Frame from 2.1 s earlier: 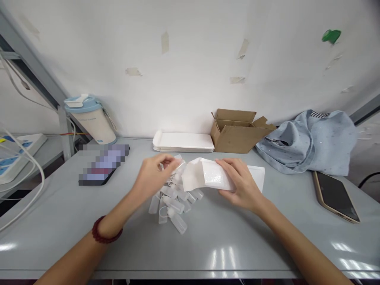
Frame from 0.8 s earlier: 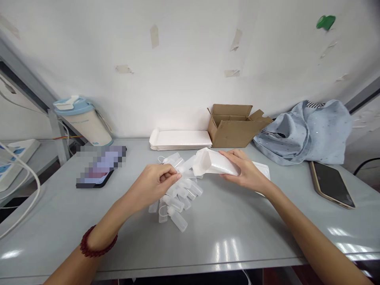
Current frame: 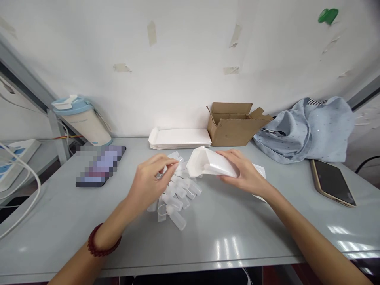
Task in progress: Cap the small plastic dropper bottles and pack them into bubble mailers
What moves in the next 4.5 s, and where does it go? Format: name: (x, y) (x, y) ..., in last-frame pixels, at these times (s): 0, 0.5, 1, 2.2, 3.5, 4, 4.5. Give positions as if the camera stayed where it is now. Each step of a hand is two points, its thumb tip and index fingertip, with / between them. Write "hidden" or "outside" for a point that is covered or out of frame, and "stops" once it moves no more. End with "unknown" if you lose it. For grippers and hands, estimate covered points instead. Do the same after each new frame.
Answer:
white bubble mailer: (224, 167) (228, 165) (225, 169) (231, 164) (227, 180) (224, 177) (216, 181)
left hand: (175, 166)/(180, 166) (174, 172)/(172, 179) (179, 169)/(182, 173) (166, 166)/(164, 171) (187, 187)/(189, 201) (186, 173)/(182, 162) (188, 170)/(177, 193)
right hand: (219, 175)/(214, 154) (221, 171)/(217, 152) (220, 178)/(213, 155) (223, 170)/(219, 151) (217, 188)/(205, 167) (219, 186)/(208, 161) (212, 187)/(196, 178)

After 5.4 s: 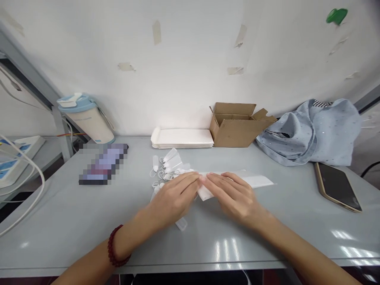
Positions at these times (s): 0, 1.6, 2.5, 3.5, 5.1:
white bubble mailer: (233, 184) (236, 162) (236, 160) stops
white bubble mailer: (182, 136) (185, 135) (181, 134) (210, 170) (232, 186)
left hand: (195, 188)/(207, 183) (187, 145)/(188, 145) (178, 138)/(178, 143) (183, 168)/(185, 163) unknown
right hand: (219, 185)/(203, 181) (228, 170)/(217, 162) (217, 166)/(220, 146) (214, 182)/(207, 158) (212, 193)/(206, 160)

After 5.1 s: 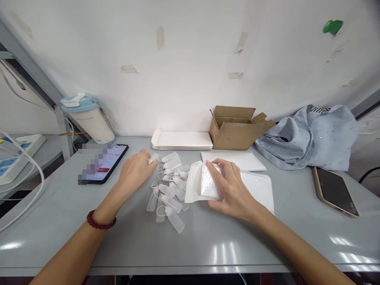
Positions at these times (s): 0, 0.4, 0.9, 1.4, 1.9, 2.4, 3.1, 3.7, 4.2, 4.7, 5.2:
white bubble mailer: (230, 188) (231, 187) (229, 185) (225, 191) (221, 196) (225, 191) (230, 184) (229, 192) (230, 184) (236, 180) (236, 181)
small translucent dropper bottle: hidden (178, 156) (178, 156) (178, 156) (178, 156) (178, 156) (179, 165) hidden hidden hidden hidden
right hand: (210, 195)/(206, 162) (210, 191)/(206, 161) (211, 194)/(205, 162) (210, 201)/(203, 167) (209, 207)/(198, 175) (209, 198)/(198, 177) (207, 189)/(206, 168) (204, 198)/(201, 174) (208, 189)/(207, 167) (212, 180)/(214, 161) (210, 183)/(211, 163)

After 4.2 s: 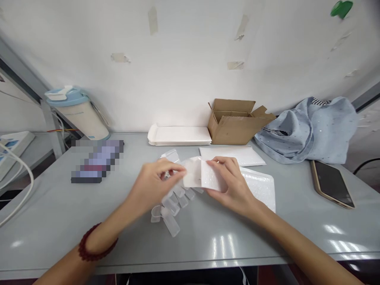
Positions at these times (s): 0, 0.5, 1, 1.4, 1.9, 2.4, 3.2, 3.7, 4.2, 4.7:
white bubble mailer: (230, 180) (236, 175) (236, 177) (230, 186) (230, 182) (230, 183) (231, 184) (229, 185) (223, 180) (234, 182)
left hand: (183, 173)/(185, 174) (175, 171)/(179, 169) (178, 163)/(179, 162) (191, 178)/(198, 179) (184, 170)/(186, 169) (186, 171)/(189, 177) (192, 171)/(196, 193) (196, 179)/(194, 208) (195, 170)/(202, 167) (203, 196)/(201, 161)
right hand: (208, 186)/(206, 163) (211, 176)/(213, 157) (210, 179)/(210, 158) (207, 190)/(201, 168) (209, 188)/(205, 164) (209, 189)/(205, 165) (210, 189)/(208, 163) (208, 190)/(206, 165) (214, 180)/(202, 165) (215, 181)/(202, 171)

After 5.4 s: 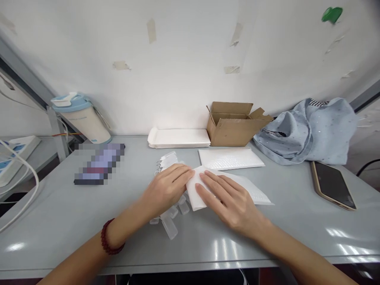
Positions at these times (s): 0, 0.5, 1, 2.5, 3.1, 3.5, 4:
white bubble mailer: (228, 189) (245, 155) (237, 157) stops
white bubble mailer: (179, 136) (179, 136) (179, 136) (185, 145) (183, 157) (213, 178) (214, 191)
left hand: (187, 180)/(196, 176) (212, 159)/(207, 167) (216, 163)/(206, 169) (188, 160)/(189, 164) (154, 150)/(157, 143) (183, 177)/(186, 161) (190, 178)/(189, 184)
right hand: (209, 193)/(199, 188) (228, 164)/(224, 146) (237, 166)/(222, 157) (220, 167)/(213, 153) (225, 169)/(209, 158) (210, 193)/(202, 162) (207, 204)/(193, 175)

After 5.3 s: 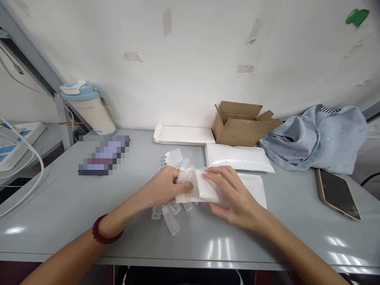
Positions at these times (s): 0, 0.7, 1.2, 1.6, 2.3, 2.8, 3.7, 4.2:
white bubble mailer: (221, 188) (237, 172) (238, 177) (229, 187) (236, 174) (234, 176) (237, 173) (236, 174)
left hand: (192, 186)/(181, 194) (176, 180)/(178, 183) (177, 163)/(175, 167) (188, 177)/(192, 179) (178, 171)/(174, 181) (177, 159)/(176, 164) (174, 169)/(180, 171) (181, 188)/(183, 189)
right hand: (214, 197)/(203, 175) (224, 176)/(223, 156) (222, 181)/(216, 162) (214, 194)/(203, 175) (222, 179)/(218, 160) (219, 182)/(217, 158) (223, 177)/(223, 155) (221, 178)/(221, 156)

